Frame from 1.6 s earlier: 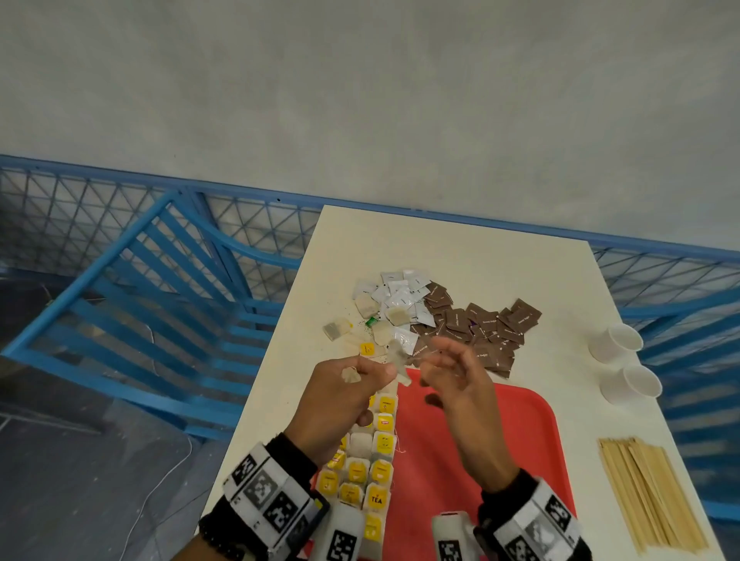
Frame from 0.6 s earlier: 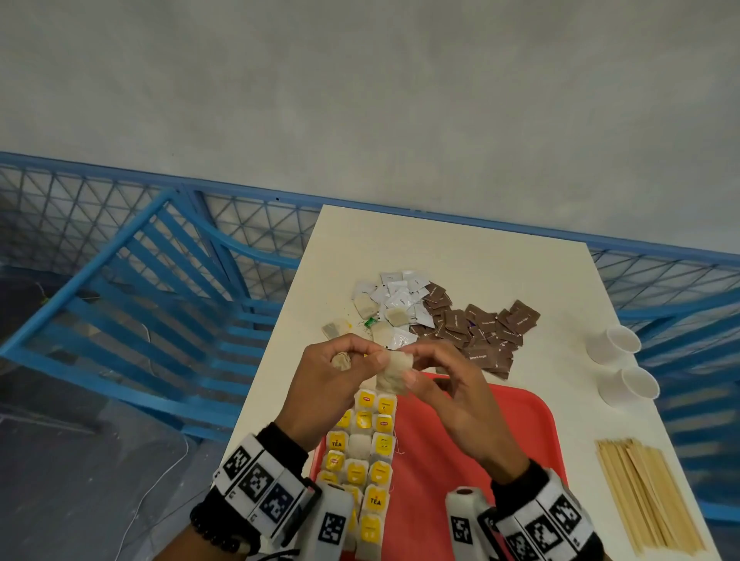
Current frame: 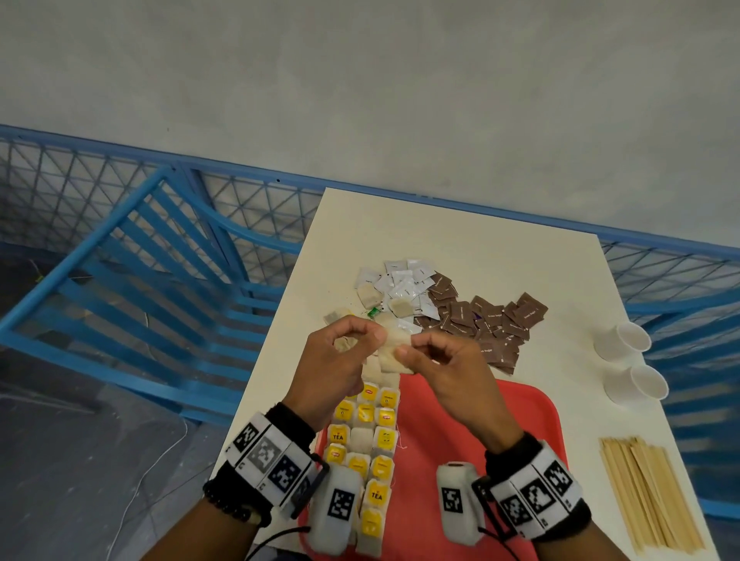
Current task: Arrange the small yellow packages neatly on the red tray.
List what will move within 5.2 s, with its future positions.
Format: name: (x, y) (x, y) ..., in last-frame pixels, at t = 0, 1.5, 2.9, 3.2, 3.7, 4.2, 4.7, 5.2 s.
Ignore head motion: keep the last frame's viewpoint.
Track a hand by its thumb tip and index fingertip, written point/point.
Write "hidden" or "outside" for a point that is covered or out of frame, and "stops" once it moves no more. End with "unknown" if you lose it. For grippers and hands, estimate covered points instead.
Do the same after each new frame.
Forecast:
plain white tea bag: (393, 347) hidden (383, 373) (383, 373) (383, 373) hidden hidden hidden
tea bag with yellow tag: hidden (375, 412) (369, 341) (352, 340) (348, 382) (349, 385) hidden hidden
plain white tea bag: hidden hidden hidden hidden hidden (260, 428) (336, 399) (397, 384)
left hand: (380, 330)/(379, 338) (375, 372)/(408, 379) (361, 344)/(360, 337) (341, 337)/(341, 341) (275, 404)/(280, 408) (248, 368)/(290, 386) (316, 341)/(365, 360) (392, 355)/(403, 372)
right hand: (398, 352)/(400, 357) (393, 406)/(380, 387) (373, 338)/(373, 336) (357, 346)/(360, 341) (351, 390)/(356, 390) (348, 387)/(365, 383) (329, 412)/(357, 411) (405, 370)/(417, 377)

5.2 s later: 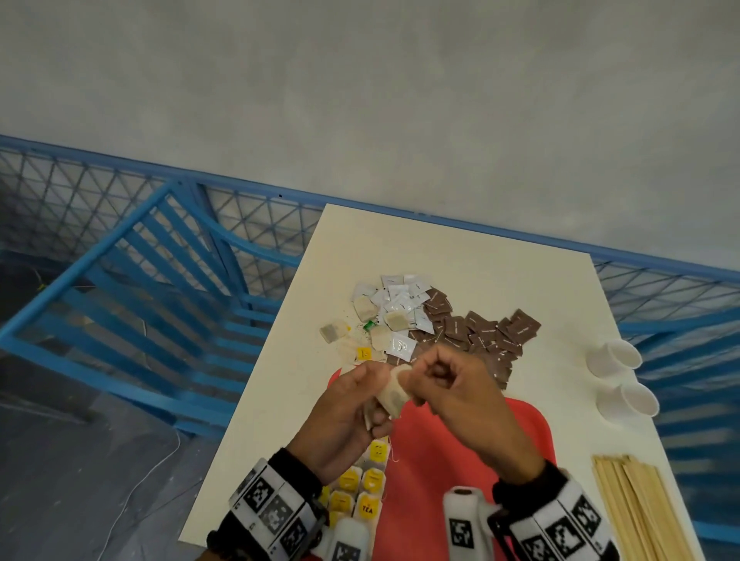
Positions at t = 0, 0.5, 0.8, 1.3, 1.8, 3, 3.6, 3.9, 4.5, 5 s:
plain white tea bag: (394, 391) (414, 366) (385, 359) (372, 362) (367, 398) hidden hidden hidden hidden (370, 398)
plain white tea bag: hidden hidden hidden hidden hidden (362, 405) (382, 402) (387, 388) (390, 367) (387, 403)
left hand: (390, 362)/(400, 379) (437, 398)/(422, 355) (382, 351)/(394, 355) (356, 366)/(358, 371) (280, 413)/(283, 424) (329, 353)/(378, 378) (375, 386)/(380, 393) (386, 390)/(386, 381) (387, 364)/(382, 368) (320, 449)/(317, 465)
right hand: (402, 377)/(414, 384) (419, 347)/(428, 360) (416, 336)/(414, 351) (373, 353)/(373, 354) (364, 397)/(370, 397) (355, 420)/(353, 392) (388, 414)/(379, 408) (395, 386)/(394, 401) (398, 367)/(402, 374) (392, 406)/(396, 415)

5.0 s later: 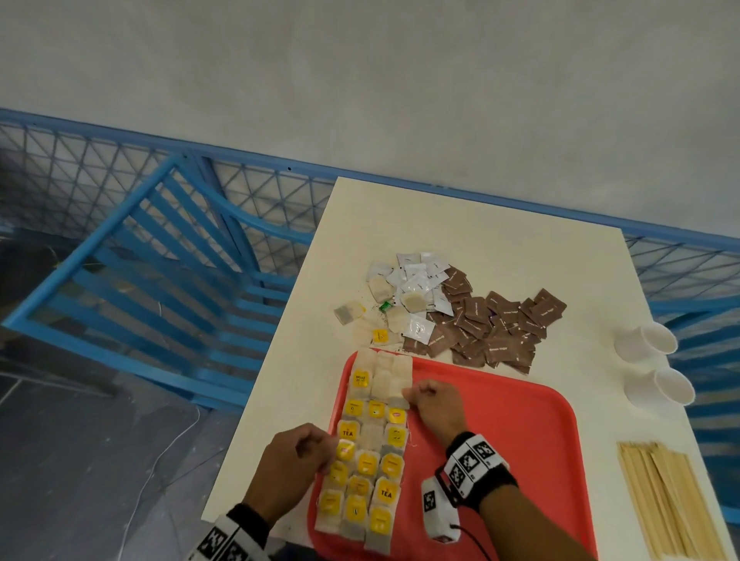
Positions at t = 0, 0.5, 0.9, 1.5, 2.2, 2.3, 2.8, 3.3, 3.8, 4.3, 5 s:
tea bag with yellow tag: (379, 335) (379, 335) (379, 335) (379, 335) (379, 335) (379, 335) (379, 335) (379, 335) (381, 331) (358, 332) (435, 341)
beige tea bag: (347, 312) (347, 312) (347, 312) (348, 313) (361, 307) hidden hidden hidden hidden hidden hidden
plain white tea bag: (413, 301) (413, 301) (407, 302) (396, 292) (380, 277) (363, 299) hidden hidden hidden hidden hidden
plain white tea bag: (380, 288) (380, 288) (380, 288) (369, 289) (380, 276) (364, 300) hidden hidden hidden hidden hidden
tea bag with green tag: (397, 319) (397, 319) (397, 319) (397, 319) (397, 319) (396, 318) (393, 313) (360, 313) (331, 291) (304, 305) (359, 350)
left hand: (333, 439)/(331, 456) (331, 364)/(324, 376) (336, 309)/(332, 315) (339, 307)/(337, 312) (358, 287)/(373, 293) (362, 275)/(379, 290) (342, 307)/(348, 310) (361, 274)/(383, 298) (349, 281)/(345, 293) (323, 282)/(324, 292) (419, 323)/(418, 347)
right hand: (405, 393)/(410, 402) (413, 329)/(417, 340) (415, 308)/(412, 299) (375, 286)/(376, 287) (377, 280)/(381, 269) (358, 297)/(361, 282) (396, 322)/(398, 319) (360, 309)/(367, 295) (384, 339)/(384, 326) (356, 335)/(363, 330) (439, 334)/(437, 346)

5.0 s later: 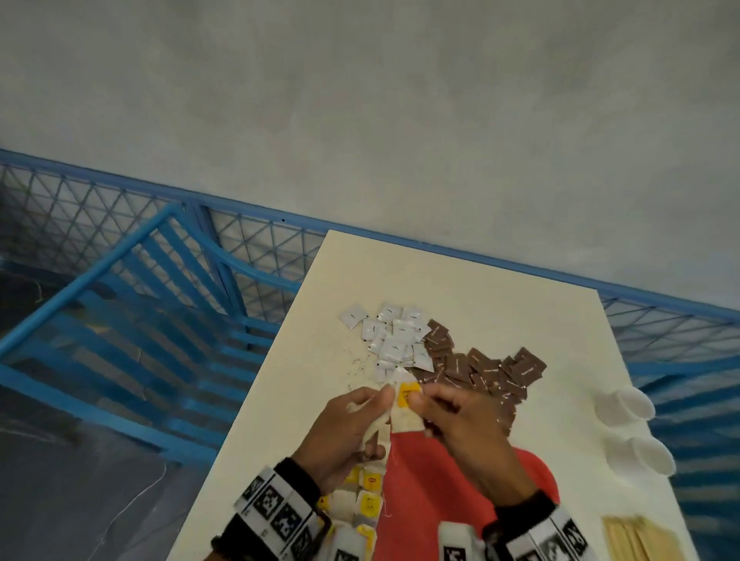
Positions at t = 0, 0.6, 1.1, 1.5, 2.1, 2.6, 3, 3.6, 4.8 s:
tea bag with yellow tag: (406, 404) (454, 450) (380, 421) (367, 426) (361, 428) (339, 449) (328, 461) hidden hidden
tea bag with green tag: (331, 409) (397, 477) hidden hidden hidden (226, 484) (180, 515) hidden hidden
tea bag with yellow tag: hidden hidden hidden hidden hidden hidden hidden (308, 468) (377, 482)
left hand: (390, 385)/(390, 409) (396, 459)/(395, 453) (371, 419)/(368, 417) (357, 418)/(352, 425) (348, 420)/(344, 424) (273, 454)/(268, 466) (227, 478)/(225, 495) (304, 448)/(313, 456) (367, 493)/(372, 477)
right hand: (411, 396)/(409, 409) (457, 458)/(462, 455) (381, 428)/(385, 425) (379, 437)/(372, 424) (353, 443)/(356, 443) (341, 454)/(337, 460) (332, 471)/(337, 465) (316, 463)/(320, 473) (367, 465)/(369, 496)

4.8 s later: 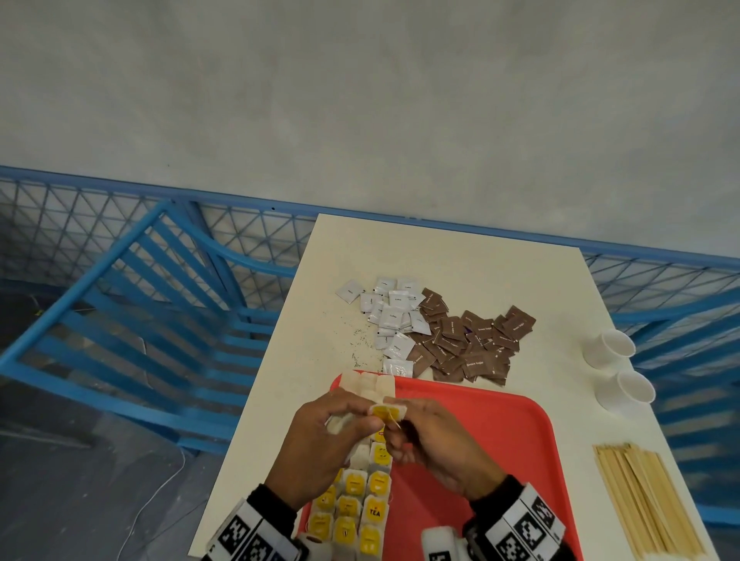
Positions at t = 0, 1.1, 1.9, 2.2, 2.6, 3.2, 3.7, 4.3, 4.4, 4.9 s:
tea bag with green tag: hidden (245, 448) (285, 439) (272, 439) (299, 434) (317, 431) (353, 420) (333, 398) (332, 404) (281, 439)
tea bag with yellow tag: (386, 414) (354, 421) hidden hidden hidden (359, 423) stops
plain white tea bag: hidden hidden hidden hidden hidden (345, 375) (390, 362) (361, 360) (358, 363) (384, 416)
left hand: (378, 421)/(382, 410) (275, 430)/(276, 437) (317, 418)/(331, 416) (305, 422)/(325, 410) (324, 399)/(349, 391) (340, 402)/(358, 374) (384, 376)/(385, 377) (354, 355)/(366, 347) (350, 353)/(363, 347) (301, 390)/(313, 384)
right hand: (377, 402)/(381, 428) (359, 431)/(371, 433) (321, 386)/(301, 407) (342, 405)/(336, 412) (350, 416)/(345, 411) (361, 364)/(362, 376) (406, 346)/(405, 357) (390, 342)/(384, 342) (371, 360)/(373, 347) (391, 411)/(391, 424)

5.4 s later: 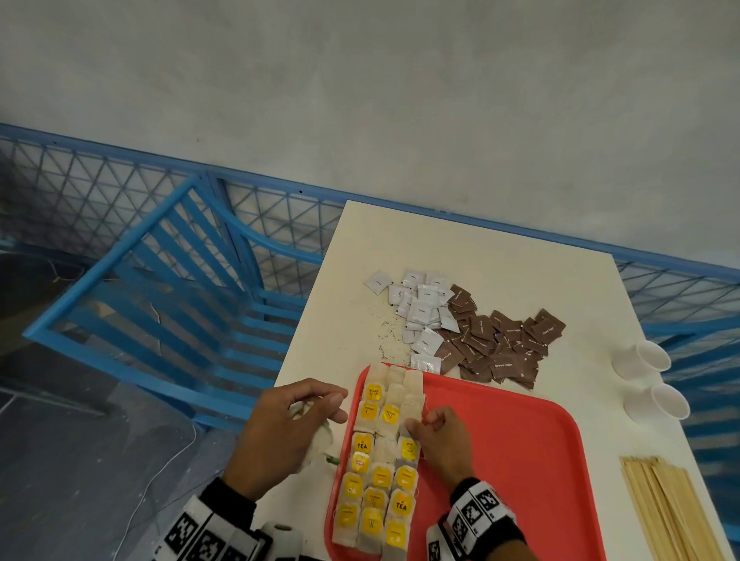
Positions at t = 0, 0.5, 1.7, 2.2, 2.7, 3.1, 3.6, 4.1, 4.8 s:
tea bag with green tag: (316, 437) (340, 452) (310, 472) (359, 483) (420, 434) (484, 419) hidden hidden (287, 434)
tea bag with yellow tag: hidden hidden hidden (373, 483) (511, 446) (532, 395) (388, 401) (373, 406) (364, 436)
left hand: (337, 396)/(346, 393) (376, 402)/(386, 418) (355, 432)/(348, 455) (398, 456)/(411, 468) (445, 377)/(440, 418) (556, 461)/(538, 385) (391, 397)/(385, 421) (364, 394)/(370, 423) (300, 388)/(311, 385)
right hand: (413, 425)/(428, 426) (400, 406)/(408, 409) (417, 443)/(408, 450) (462, 428)/(459, 409) (595, 389)/(566, 366) (620, 380)/(584, 340) (468, 357)/(463, 344) (380, 399)/(388, 388) (372, 438)/(381, 443)

